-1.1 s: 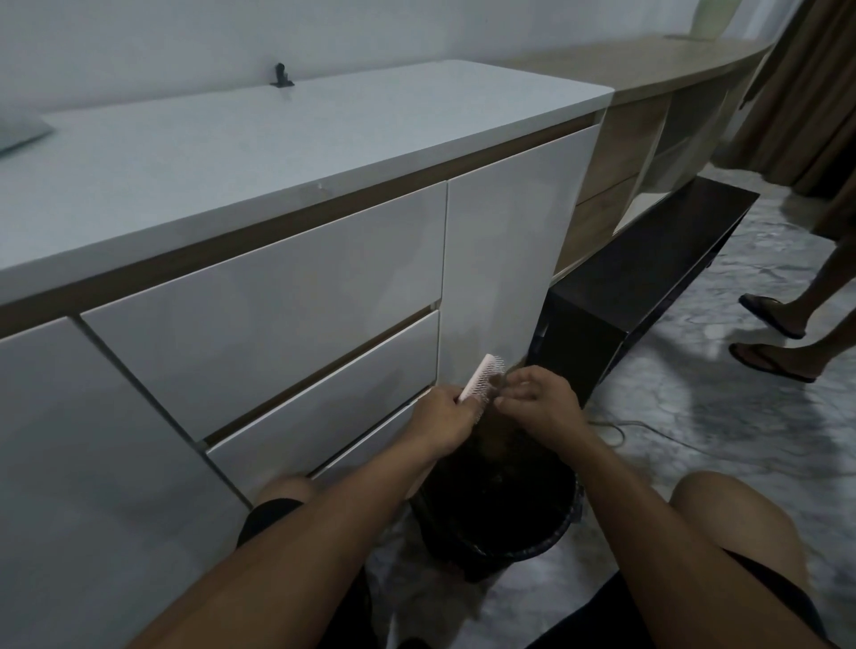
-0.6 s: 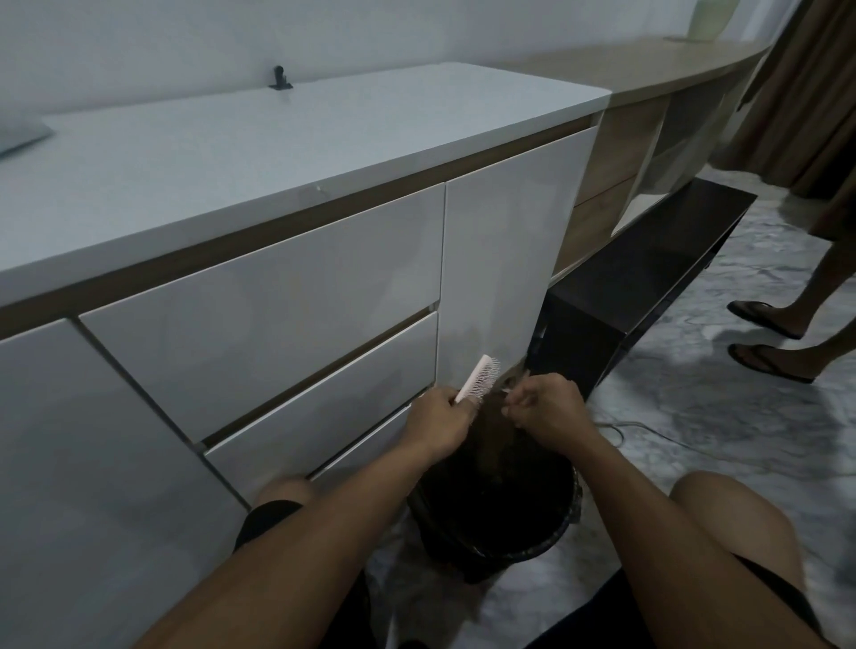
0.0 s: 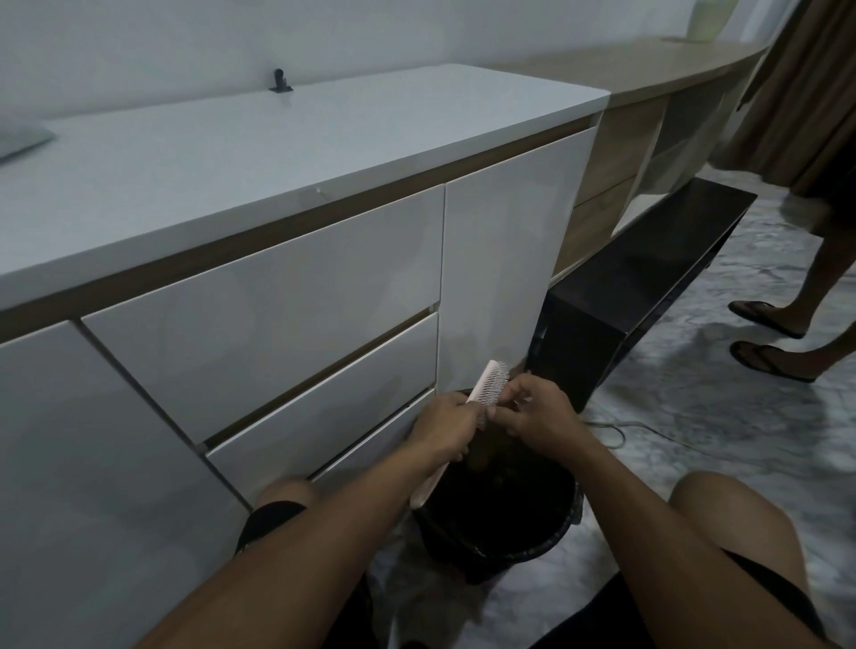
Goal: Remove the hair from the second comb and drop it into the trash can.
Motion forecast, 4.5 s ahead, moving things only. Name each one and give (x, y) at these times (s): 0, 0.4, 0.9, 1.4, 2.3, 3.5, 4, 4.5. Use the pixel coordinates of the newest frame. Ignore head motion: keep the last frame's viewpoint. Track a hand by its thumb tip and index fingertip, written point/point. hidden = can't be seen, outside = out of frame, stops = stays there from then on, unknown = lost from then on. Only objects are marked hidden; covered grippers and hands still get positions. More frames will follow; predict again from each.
pink hairbrush: (467, 413) (454, 403) (464, 403) (446, 405) (450, 412) (468, 398) (477, 393) (472, 377)
left hand: (481, 405)/(484, 414) (459, 394)/(465, 399) (465, 392)/(473, 398) (451, 396)/(451, 395) (458, 429)/(456, 407) (468, 403)/(474, 397) (478, 406)/(487, 392) (464, 392)/(481, 376)
right hand: (487, 414)/(500, 407) (511, 424)/(507, 419) (491, 409)/(491, 427) (509, 425)/(511, 435) (519, 423)/(515, 428) (516, 390)/(515, 384) (500, 366)/(493, 372) (498, 356)/(511, 355)

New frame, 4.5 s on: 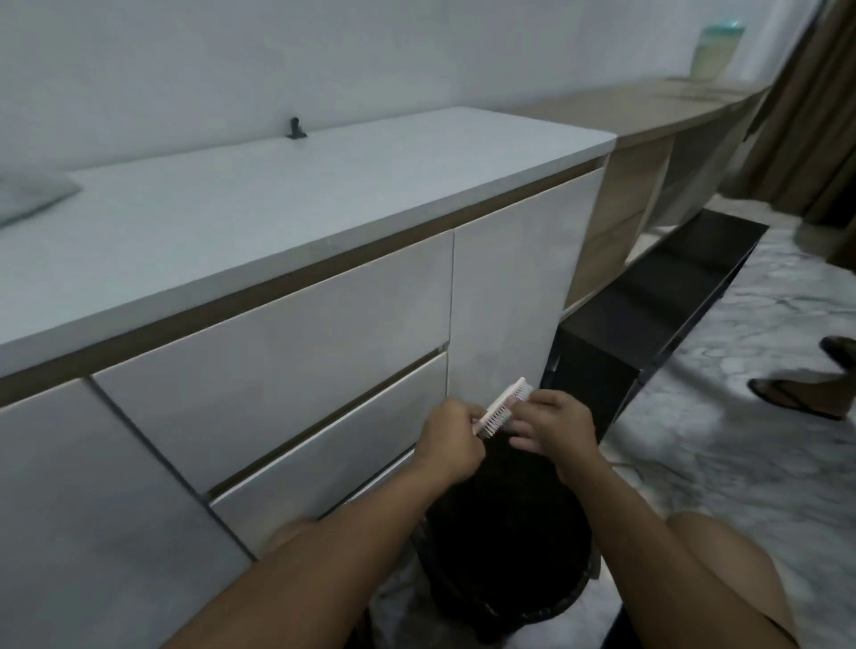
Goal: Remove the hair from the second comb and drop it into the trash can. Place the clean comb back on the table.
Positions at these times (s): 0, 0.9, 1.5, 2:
pink hairbrush: (483, 423) (242, 143) (140, 158) (121, 198)
left hand: (475, 439)/(492, 421) (242, 142)/(238, 129) (106, 211)/(88, 180) (96, 201)/(76, 243)
right hand: (510, 401)/(523, 399) (297, 94)/(312, 46) (193, 126)/(191, 92) (185, 167)/(185, 173)

